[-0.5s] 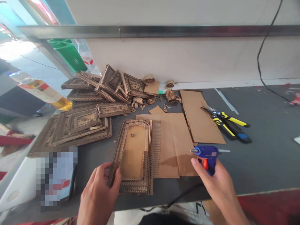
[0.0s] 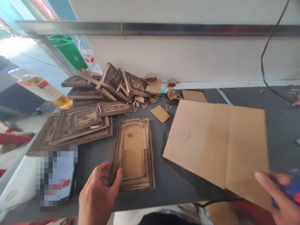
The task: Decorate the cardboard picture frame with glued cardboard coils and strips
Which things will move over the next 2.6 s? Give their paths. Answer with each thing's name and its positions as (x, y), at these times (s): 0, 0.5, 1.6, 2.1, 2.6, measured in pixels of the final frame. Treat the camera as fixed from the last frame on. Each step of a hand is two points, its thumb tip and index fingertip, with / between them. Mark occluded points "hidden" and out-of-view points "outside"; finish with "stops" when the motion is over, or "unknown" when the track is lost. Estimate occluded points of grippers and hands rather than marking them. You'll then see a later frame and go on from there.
cardboard picture frame with plain center: (133, 154) (139, 148) (139, 152) stops
blue hot glue gun: hidden hidden (195, 116) (185, 117) hidden
small corrugated cardboard piece: (160, 114) (160, 114) (161, 103) (148, 101) (155, 108)
left hand: (120, 169)/(110, 165) (128, 160)/(118, 153) (160, 109)/(155, 95) (142, 97)/(154, 102) (148, 102)/(157, 110)

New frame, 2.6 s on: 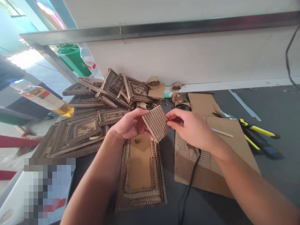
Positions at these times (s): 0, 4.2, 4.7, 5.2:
small corrugated cardboard piece: (157, 123) (127, 106) (153, 152) (163, 160)
yellow and black snips: (246, 128) hidden (195, 197) (198, 198)
left hand: (150, 113)/(161, 121) (137, 103)/(122, 96) (156, 145)/(146, 141) (165, 152)/(153, 147)

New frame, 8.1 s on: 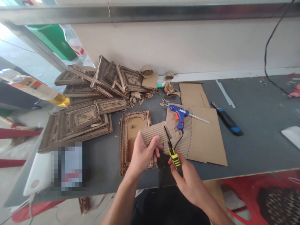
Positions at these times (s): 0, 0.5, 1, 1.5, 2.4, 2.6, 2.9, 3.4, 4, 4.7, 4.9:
small corrugated cardboard piece: (155, 136) (154, 137) (155, 142) (155, 142) (157, 142) (160, 143) (148, 137) (150, 138) (149, 137) (154, 143) (170, 170)
yellow and black snips: (173, 156) (175, 159) (175, 160) (176, 160) (176, 159) (180, 153) (180, 155) (192, 163) (182, 165) (183, 166) (195, 171)
left hand: (160, 135)/(153, 136) (160, 136)/(152, 138) (160, 142)/(154, 144) (161, 142)/(155, 143) (163, 143)/(157, 143) (164, 142)/(158, 142) (153, 136)/(148, 139) (154, 138)/(150, 141) (153, 136)/(149, 139) (157, 145)/(157, 145) (171, 172)/(175, 161)
right hand: (173, 164)/(169, 160) (176, 172)/(173, 173) (176, 174)/(172, 171) (177, 169)/(175, 155) (170, 162)/(168, 160) (173, 156)/(172, 157) (177, 159)/(177, 158) (188, 169)/(190, 172) (178, 169)/(182, 178) (176, 169)/(181, 183) (179, 176)/(178, 186)

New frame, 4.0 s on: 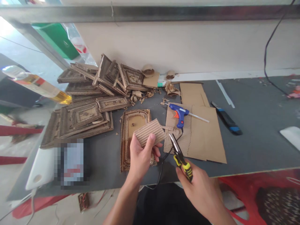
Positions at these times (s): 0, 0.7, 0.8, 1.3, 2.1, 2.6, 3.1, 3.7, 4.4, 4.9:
small corrugated cardboard piece: (150, 134) (155, 140) (170, 166) (169, 180) (155, 134) (156, 137) (156, 138) (155, 140) (156, 141) (153, 141)
yellow and black snips: (182, 162) (182, 163) (194, 167) (189, 167) (177, 162) (176, 160) (177, 161) (176, 160) (179, 164) (174, 162)
left hand: (154, 133)/(150, 136) (158, 141)/(157, 142) (171, 168)/(175, 158) (166, 181)/(172, 175) (160, 136)/(160, 147) (162, 138)/(162, 149) (161, 140)/(163, 152) (159, 141)/(162, 154) (161, 143)/(164, 157) (159, 143)/(160, 158)
right hand: (178, 166)/(181, 174) (176, 165)/(181, 179) (179, 172)/(177, 182) (177, 182)/(180, 191) (178, 166)/(181, 184) (174, 163)/(180, 183) (174, 164)/(183, 186) (175, 165)/(165, 167) (176, 167)/(180, 168) (171, 166)/(166, 155)

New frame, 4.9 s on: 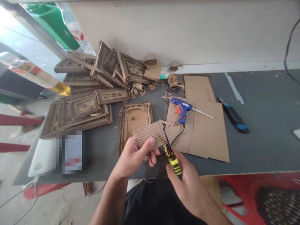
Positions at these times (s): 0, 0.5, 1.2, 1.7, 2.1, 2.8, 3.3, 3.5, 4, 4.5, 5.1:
small corrugated cardboard piece: (150, 136) (150, 133) (149, 130) (147, 130) (148, 130) (151, 134) stops
yellow and black snips: (172, 158) (171, 156) (169, 151) (167, 150) (168, 150) (172, 156) (172, 156) (172, 156) (169, 155) stops
left hand: (157, 139)/(157, 154) (157, 136)/(157, 151) (155, 133)/(154, 149) (152, 133)/(152, 147) (153, 133)/(152, 148) (156, 136)/(155, 151) (158, 138)/(159, 155) (158, 138)/(158, 154) (155, 138)/(154, 154) stops
right hand: (169, 163)/(164, 151) (168, 161)/(162, 151) (165, 154)/(162, 150) (163, 152)/(160, 149) (164, 153)/(162, 148) (171, 164)/(170, 171) (173, 167)/(168, 168) (171, 165)/(166, 166) (170, 163)/(170, 152) (167, 161)/(164, 146) (167, 159)/(165, 149)

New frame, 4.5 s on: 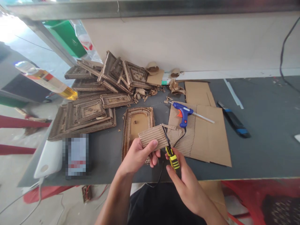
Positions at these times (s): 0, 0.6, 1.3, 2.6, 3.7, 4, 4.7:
small corrugated cardboard piece: (153, 138) (154, 138) (156, 137) (159, 142) (157, 139) (155, 139) (147, 135)
yellow and black snips: (172, 157) (172, 156) (173, 157) (177, 160) (173, 155) (171, 154) (168, 148)
left hand: (159, 140)/(159, 156) (159, 140)/(159, 155) (159, 133)/(159, 143) (162, 139)/(163, 146) (160, 135)/(160, 143) (159, 135)/(158, 143) (150, 131)/(151, 140)
right hand: (170, 164)/(167, 149) (169, 161)/(167, 152) (172, 164)/(172, 167) (171, 165)/(170, 170) (170, 160)/(170, 148) (168, 159)/(169, 148) (170, 153)/(171, 153)

